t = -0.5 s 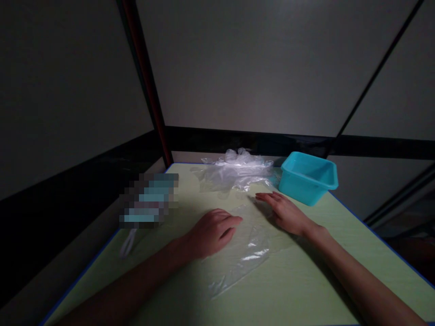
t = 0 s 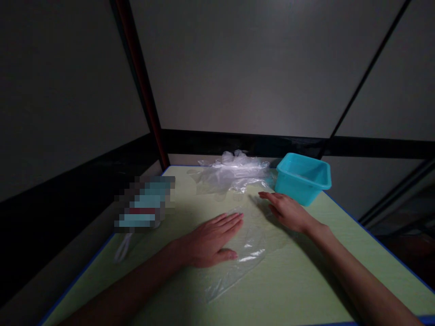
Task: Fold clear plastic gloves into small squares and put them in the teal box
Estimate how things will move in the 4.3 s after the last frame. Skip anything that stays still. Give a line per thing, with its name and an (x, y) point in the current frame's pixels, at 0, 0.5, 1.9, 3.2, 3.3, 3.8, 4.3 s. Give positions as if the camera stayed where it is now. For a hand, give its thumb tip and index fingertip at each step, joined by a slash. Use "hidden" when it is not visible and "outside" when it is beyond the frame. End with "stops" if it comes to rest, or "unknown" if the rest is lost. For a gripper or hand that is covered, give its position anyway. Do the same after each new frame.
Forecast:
clear plastic glove: (243, 244) (242, 246) (238, 254) (242, 247) (242, 247) (244, 242) (242, 241)
left hand: (236, 260)/(245, 224) (239, 256)/(242, 223) (233, 240)/(239, 213) (241, 284)/(259, 277) (242, 286)/(261, 278) (252, 306)/(272, 283) (255, 312)/(273, 285)
right hand: (273, 207)/(259, 195) (267, 208)/(256, 198) (264, 210)/(254, 201) (263, 209)/(256, 205) (263, 209)/(256, 205) (262, 213)/(250, 203) (252, 224)/(238, 222)

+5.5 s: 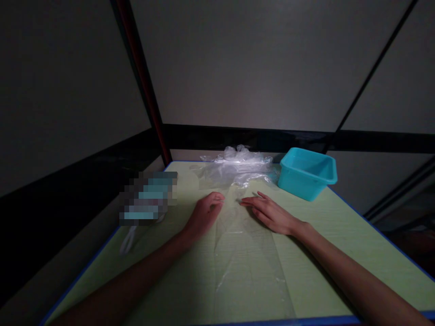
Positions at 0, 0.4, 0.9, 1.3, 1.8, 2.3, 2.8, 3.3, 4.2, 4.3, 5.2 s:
left hand: (222, 203)/(226, 201) (221, 204)/(225, 198) (223, 210)/(230, 202) (231, 216)/(239, 199) (234, 219)/(239, 197) (234, 220)/(239, 197) (235, 230)/(239, 197) (235, 231)/(238, 194) (237, 237)/(251, 214) (241, 251)/(257, 229) outside/(283, 280)
right hand: (254, 211)/(240, 205) (254, 212)/(241, 204) (257, 216)/(243, 207) (255, 216)/(243, 210) (255, 214)/(245, 212) (255, 212)/(246, 212) (256, 212)/(247, 213) (263, 200)/(253, 202) (263, 197)/(256, 198) (264, 197)/(256, 198) (254, 215)/(240, 209)

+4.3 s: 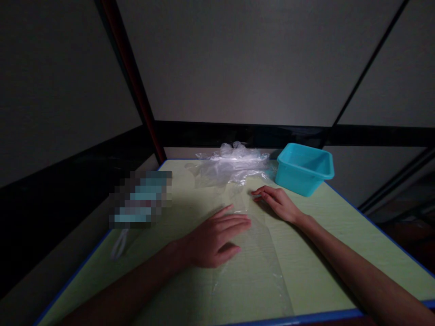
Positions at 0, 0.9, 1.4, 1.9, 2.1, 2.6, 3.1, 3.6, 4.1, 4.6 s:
left hand: (238, 250)/(254, 227) outside/(281, 278) outside/(282, 280) outside/(281, 279) outside/(283, 279) outside/(282, 277) outside/(281, 279) outside/(281, 278) outside/(281, 280) (225, 207)/(252, 214)
right hand: (261, 194)/(253, 195) (251, 213)/(237, 207) (250, 212)/(239, 197) (246, 215)/(240, 190) (246, 221)/(239, 191) (242, 229)/(236, 193) (240, 230)/(237, 192) (240, 211)/(241, 187) (238, 223)/(236, 193) (256, 192)/(242, 182)

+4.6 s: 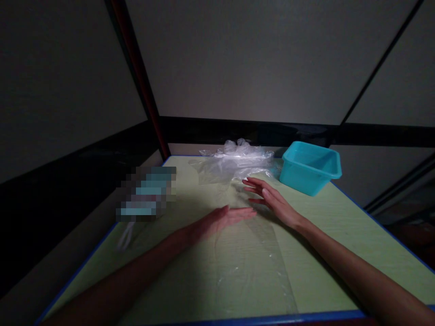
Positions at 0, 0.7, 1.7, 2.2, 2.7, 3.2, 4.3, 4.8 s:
left hand: (230, 204)/(257, 212) (215, 182)/(240, 195) (215, 183)/(247, 200) (220, 187)/(249, 204) (206, 176)/(236, 185) (216, 185)/(246, 200) (220, 184)/(250, 201) (231, 187)/(258, 206)
right hand: (261, 190)/(247, 180) (238, 258)/(224, 242) (280, 191)/(264, 213) (270, 199)/(258, 217) (283, 180)/(268, 196) (269, 197)/(257, 216) (274, 216)/(271, 222) (288, 278)/(289, 267)

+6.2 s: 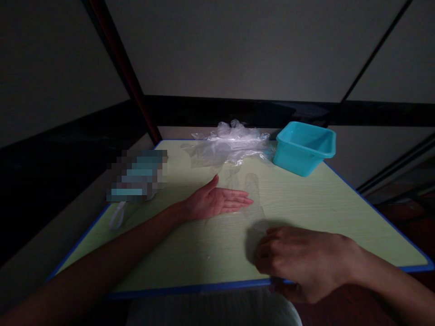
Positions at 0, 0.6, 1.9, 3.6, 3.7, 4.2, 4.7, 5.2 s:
clear plastic glove: (233, 225) (233, 225) (233, 224) (234, 213) (234, 211) (233, 202) (233, 204) (235, 200)
left hand: (221, 174)/(249, 198) (230, 197)/(256, 208) (247, 273)/(266, 241) (234, 188)/(262, 213) (233, 185)/(261, 208) (226, 170)/(255, 194) (226, 168)/(255, 197) (227, 165)/(255, 191)
right hand: (281, 293)/(274, 281) (283, 285)/(278, 283) (286, 261)/(287, 268) (268, 211)/(271, 209) (266, 203)/(269, 203) (264, 174)/(254, 179) (263, 186)/(244, 186) (266, 190)/(248, 178)

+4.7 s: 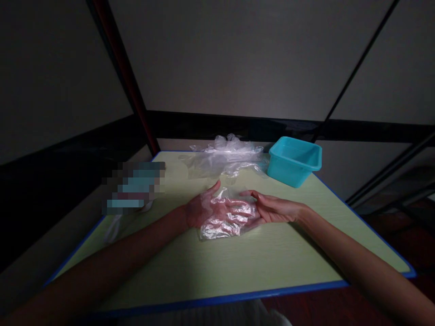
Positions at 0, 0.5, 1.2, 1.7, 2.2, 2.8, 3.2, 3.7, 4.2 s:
clear plastic glove: (229, 215) (231, 211) (230, 208) stops
left hand: (222, 180)/(250, 207) (224, 176)/(250, 201) (222, 175)/(247, 198) (217, 173)/(244, 191) (205, 172)/(224, 180) (211, 190)/(203, 172) (209, 197)/(216, 182) (230, 220)/(225, 196) (229, 220)/(224, 195)
right hand: (256, 196)/(239, 196) (259, 200)/(244, 189) (250, 199)/(241, 185) (254, 200)/(243, 182) (251, 198)/(242, 181) (245, 190)/(243, 182) (247, 193)/(241, 183) (231, 216)/(231, 192) (238, 208)/(238, 186)

